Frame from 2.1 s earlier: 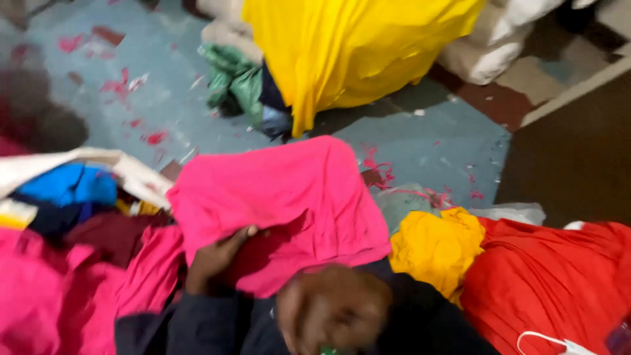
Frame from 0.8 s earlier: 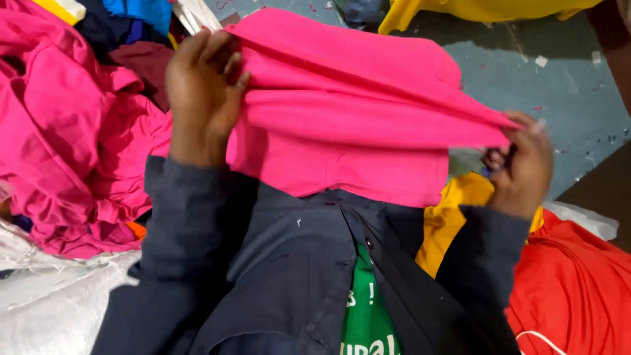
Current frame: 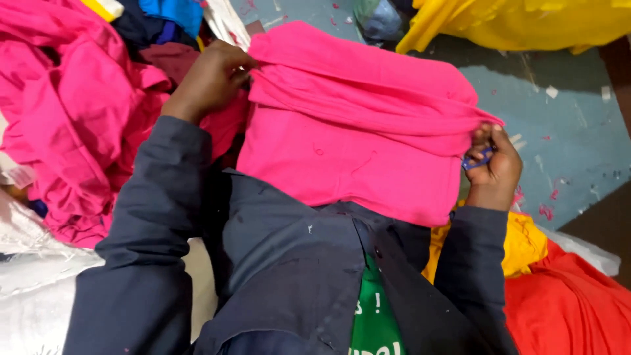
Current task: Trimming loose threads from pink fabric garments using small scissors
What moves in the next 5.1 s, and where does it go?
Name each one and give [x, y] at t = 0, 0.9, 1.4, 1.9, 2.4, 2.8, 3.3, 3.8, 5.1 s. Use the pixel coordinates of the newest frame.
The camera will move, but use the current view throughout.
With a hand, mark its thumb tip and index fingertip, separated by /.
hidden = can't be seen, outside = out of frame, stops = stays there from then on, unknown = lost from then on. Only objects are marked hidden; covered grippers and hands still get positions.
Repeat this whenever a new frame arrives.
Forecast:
pink T-shirt: [360, 104] [362, 126] [359, 127] [367, 123] [360, 138] [363, 132] [343, 140] [349, 125] [395, 78]
small blue thread scissors: [478, 159] hidden hidden [488, 208] [496, 227] [520, 194] [494, 138] [474, 97] hidden
left hand: [249, 74]/[256, 73] [202, 192]/[211, 190] [264, 128]/[251, 121] [248, 102]/[257, 104] [230, 166]/[219, 171] [242, 72]/[234, 83] [287, 21]/[277, 33] outside outside
right hand: [494, 128]/[493, 127] [497, 210]/[494, 212] [475, 185]/[473, 184] [493, 168]/[488, 173] [476, 220]/[479, 225] [520, 170]/[502, 169] [461, 69]/[456, 81] [470, 65]/[470, 67] [605, 71]/[599, 76]

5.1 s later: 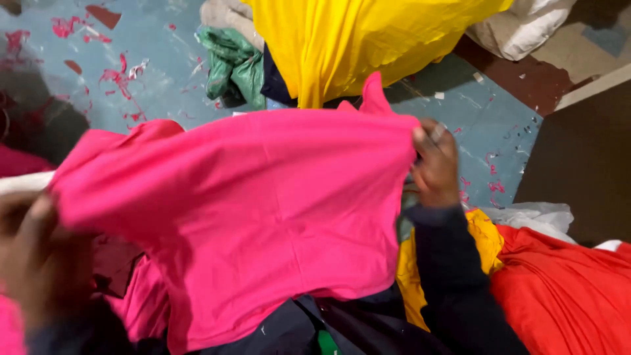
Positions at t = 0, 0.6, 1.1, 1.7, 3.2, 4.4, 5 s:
pink T-shirt: [271, 202] [278, 247] [273, 244] [263, 255] [261, 246] [257, 258] [244, 260]
small blue thread scissors: hidden hidden [348, 255] [351, 249] [275, 299] [270, 318] [261, 309]
left hand: [55, 203]/[56, 206] [151, 299]/[152, 309] [146, 284]/[136, 267] [106, 293]/[104, 296] [220, 324]/[216, 299] [212, 303]/[213, 307] [218, 327]/[217, 335]
right hand: [412, 132]/[413, 134] [433, 240]/[425, 239] [334, 246]/[331, 241] [337, 245]/[333, 243] [251, 303]/[251, 308] [269, 300]/[262, 328] [261, 298]/[267, 322]

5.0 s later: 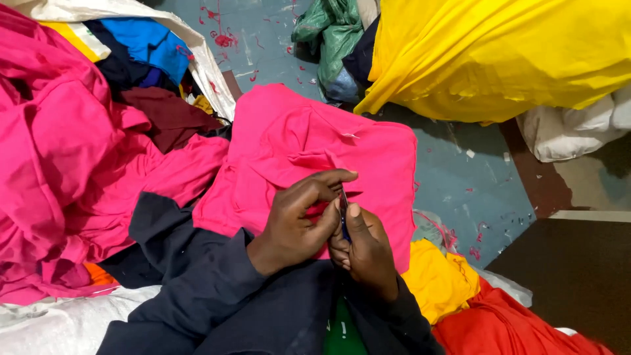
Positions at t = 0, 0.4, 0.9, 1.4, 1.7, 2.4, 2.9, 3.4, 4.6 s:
pink T-shirt: [315, 177] [318, 178] [329, 192] [306, 192] [313, 185] [355, 176] [351, 175] [344, 173] [345, 174]
small blue thread scissors: [344, 215] [384, 215] [460, 242] [452, 236] [447, 232] [433, 221] [430, 230] [436, 234] [408, 236]
left hand: [339, 199]/[335, 206] [323, 189]/[315, 198] [158, 174]/[157, 171] [314, 87]/[312, 60] [346, 163]/[347, 148] [411, 221]/[423, 192] [402, 221]/[403, 211] [373, 195]/[374, 195] [391, 215]/[390, 217]
right hand: [353, 205]/[339, 229] [394, 218]/[368, 218] [470, 224]/[454, 224] [410, 240]/[408, 234] [409, 230]/[413, 232] [411, 206]/[413, 198] [414, 218]/[414, 200] [443, 227]/[406, 219] [387, 228]/[391, 215]

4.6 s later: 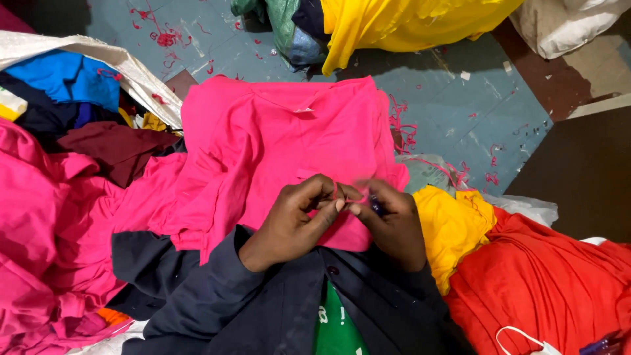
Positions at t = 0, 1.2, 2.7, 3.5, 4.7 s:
pink T-shirt: [291, 163] [297, 176] [294, 170] [294, 179] [291, 180]
small blue thread scissors: [380, 207] [440, 221] [281, 110] [309, 144] [315, 141]
left hand: [342, 198]/[343, 201] [96, 38]/[85, 19] [250, 132]/[251, 136] [240, 144]/[246, 131] [257, 150]/[260, 134]
right hand: [355, 205]/[358, 189] [444, 201]/[446, 199] [259, 114]/[257, 114] [280, 148]/[276, 139] [295, 143]/[291, 139]

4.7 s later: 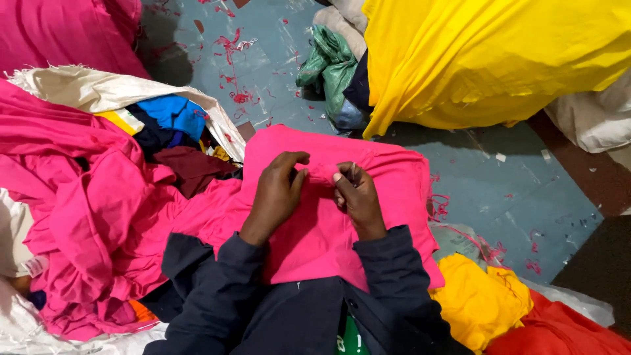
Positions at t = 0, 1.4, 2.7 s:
left hand: [305, 172]/[311, 160] [331, 191]/[336, 176] [315, 174]/[314, 181]
right hand: [336, 175]/[333, 171] [354, 184]/[349, 184] [338, 177]/[331, 175]

